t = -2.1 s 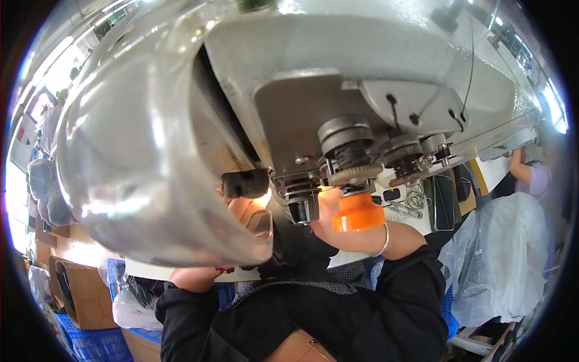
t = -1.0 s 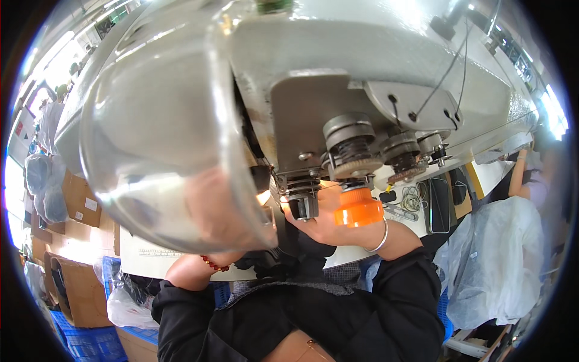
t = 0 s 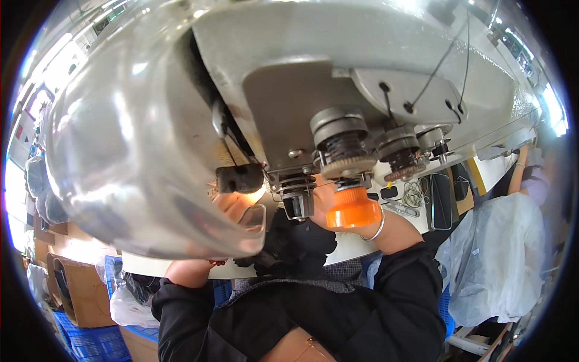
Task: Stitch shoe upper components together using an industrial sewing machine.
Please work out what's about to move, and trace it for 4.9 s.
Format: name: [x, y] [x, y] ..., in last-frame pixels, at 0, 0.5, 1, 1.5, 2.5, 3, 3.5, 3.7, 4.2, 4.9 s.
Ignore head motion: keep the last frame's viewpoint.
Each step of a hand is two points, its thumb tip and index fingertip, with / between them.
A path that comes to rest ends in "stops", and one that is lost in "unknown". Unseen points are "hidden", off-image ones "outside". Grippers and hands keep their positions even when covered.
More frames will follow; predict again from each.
black shoe upper panel: [285, 228] [286, 231] hidden hidden hidden hidden hidden hidden hidden [142, 200]
left hand: [244, 206]/[250, 196] [264, 213]/[271, 199] [259, 221]/[271, 210] [258, 210]/[267, 197] [251, 208]/[251, 199] [257, 197]/[254, 194] [252, 193]/[252, 191] [228, 177]/[227, 174] [222, 118]/[217, 114] [142, 194]/[130, 181]
right hand: [294, 210]/[284, 198] [291, 213]/[286, 200] [296, 213]/[289, 196] [291, 210]/[282, 193] [296, 210]/[281, 197] [293, 208]/[283, 199] [297, 195]/[285, 189] [335, 176]/[341, 173] [353, 219]/[354, 202] [356, 213]/[363, 197]

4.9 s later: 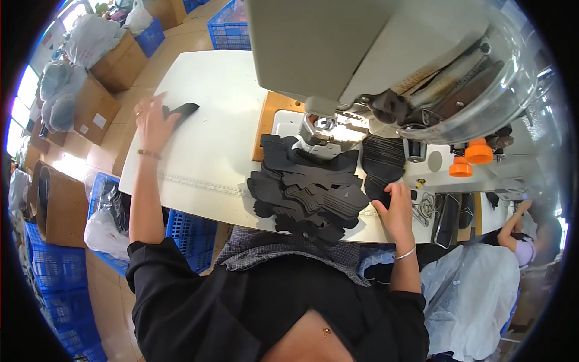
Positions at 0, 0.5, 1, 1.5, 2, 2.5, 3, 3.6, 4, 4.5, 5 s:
black shoe upper panel: [309, 169] [310, 170] [321, 175] hidden hidden hidden [325, 192] [325, 203] [323, 202] [328, 207] [318, 200]
small rounded black shoe piece: [380, 188] [390, 184] [364, 166] hidden hidden hidden hidden hidden hidden hidden hidden
left hand: [174, 113]/[167, 95] [278, 177]/[284, 166] [301, 157]/[319, 150] [302, 151]/[307, 143] [315, 155]/[315, 148] [315, 160]/[321, 149] [313, 168]/[318, 157] [323, 164]/[333, 157] [315, 161]/[327, 153] [313, 162]/[319, 151] [307, 161]/[313, 154]
right hand: [378, 203]/[390, 190] [396, 184]/[401, 178] [364, 156]/[357, 143] [346, 176]/[352, 175] [360, 166]/[355, 145] [355, 171]/[351, 151] [361, 163]/[362, 157] [359, 159]/[364, 161] [353, 168]/[360, 164] [343, 185]/[355, 178] [343, 179]/[354, 178]

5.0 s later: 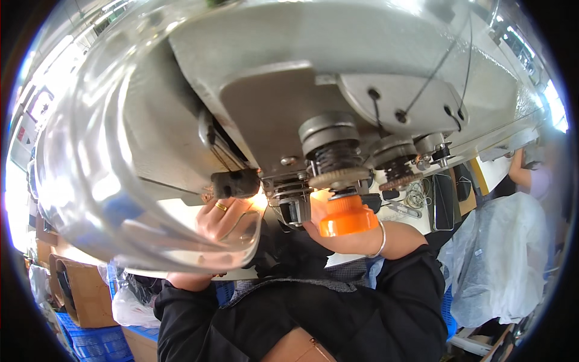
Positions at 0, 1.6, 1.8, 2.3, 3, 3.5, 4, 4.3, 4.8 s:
black shoe upper panel: [285, 240] [290, 241] [293, 242] [294, 240] [290, 235] [297, 237] [298, 238] hidden hidden
left hand: [252, 214]/[254, 207] [255, 214]/[256, 207] [252, 211]/[256, 203] [254, 216]/[252, 208] [247, 219]/[259, 212] [264, 211]/[266, 201] [250, 213]/[246, 205] [253, 202]/[247, 203] [250, 197]/[245, 199]
right hand: [291, 220]/[303, 214] [291, 227]/[283, 217] [285, 225]/[281, 211] [292, 212]/[288, 201] [297, 209]/[287, 195] [298, 210]/[289, 194] [291, 223]/[286, 205] [297, 213]/[285, 203] [294, 209]/[279, 201]

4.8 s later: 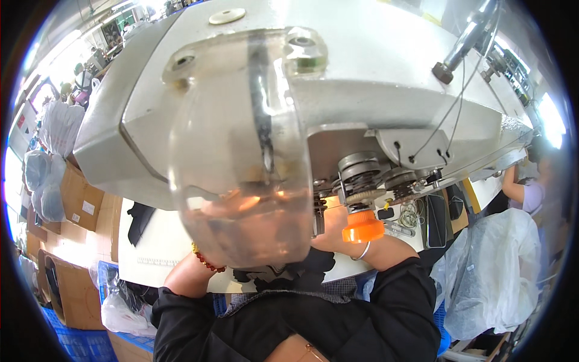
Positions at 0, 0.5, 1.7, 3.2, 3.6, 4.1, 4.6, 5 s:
black shoe upper panel: hidden hidden [148, 207] hidden hidden hidden hidden [156, 218]
black shoe upper panel: hidden hidden [277, 224] hidden hidden hidden [290, 248] [284, 247]
left hand: [256, 211]/[251, 213] [235, 174]/[234, 162] [148, 214]/[142, 209] [250, 224]/[252, 210] [253, 225]/[254, 215] [261, 219]/[261, 214] [262, 222]/[264, 214] [258, 236]/[258, 224]
right hand: [297, 225]/[284, 216] [352, 205]/[359, 200] [357, 235]/[362, 219] [305, 218]/[313, 214] [310, 211]/[305, 198] [310, 209]/[302, 190] [312, 214]/[322, 210] [302, 204]/[302, 205]

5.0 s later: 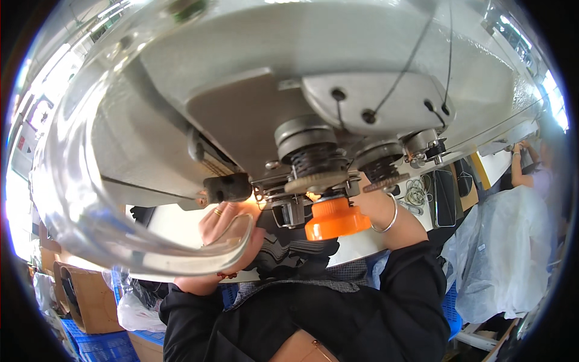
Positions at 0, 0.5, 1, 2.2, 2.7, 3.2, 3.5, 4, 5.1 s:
black shoe upper panel: [285, 233] [294, 246] [291, 247] [285, 245] [293, 246] [288, 246] [298, 247] hidden [299, 243]
left hand: [253, 226]/[250, 214] [271, 212]/[268, 204] [259, 213]/[261, 205] [251, 221]/[251, 206] [249, 213]/[243, 204] [252, 229]/[251, 214] [258, 213]/[253, 202] [246, 211]/[243, 202] [265, 221]/[268, 214]
right hand: [297, 189]/[298, 189] [304, 192]/[309, 191] [304, 198]/[315, 196] [300, 219]/[301, 215] [286, 234]/[290, 215] [287, 233]/[281, 215] [289, 232]/[281, 217] [294, 220]/[284, 211] [294, 213]/[283, 201]

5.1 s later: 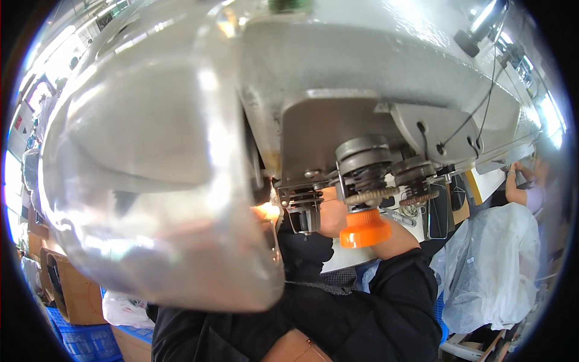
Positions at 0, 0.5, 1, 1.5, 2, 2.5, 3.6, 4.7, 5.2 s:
black shoe upper panel: [299, 246] hidden hidden hidden hidden hidden [127, 233] stops
black shoe upper panel: hidden hidden hidden hidden hidden [269, 215] [268, 220] [264, 228] [279, 232]
small rounded black shoe piece: hidden hidden hidden hidden hidden [345, 208] [308, 207] hidden hidden
left hand: [264, 223]/[268, 217] [248, 203]/[249, 205] [247, 211]/[248, 196] [247, 203]/[240, 208] [207, 182]/[207, 171] [222, 130]/[218, 123] [225, 224]/[228, 214] [227, 229]/[232, 224] [243, 215]/[246, 203]
right hand: [294, 216]/[283, 204] [299, 211]/[286, 205] [296, 216]/[293, 215] [295, 216]/[293, 214] [332, 197]/[338, 192] [353, 224]/[355, 205] [323, 211]/[309, 201] [305, 205]/[304, 197] [303, 201]/[316, 199]

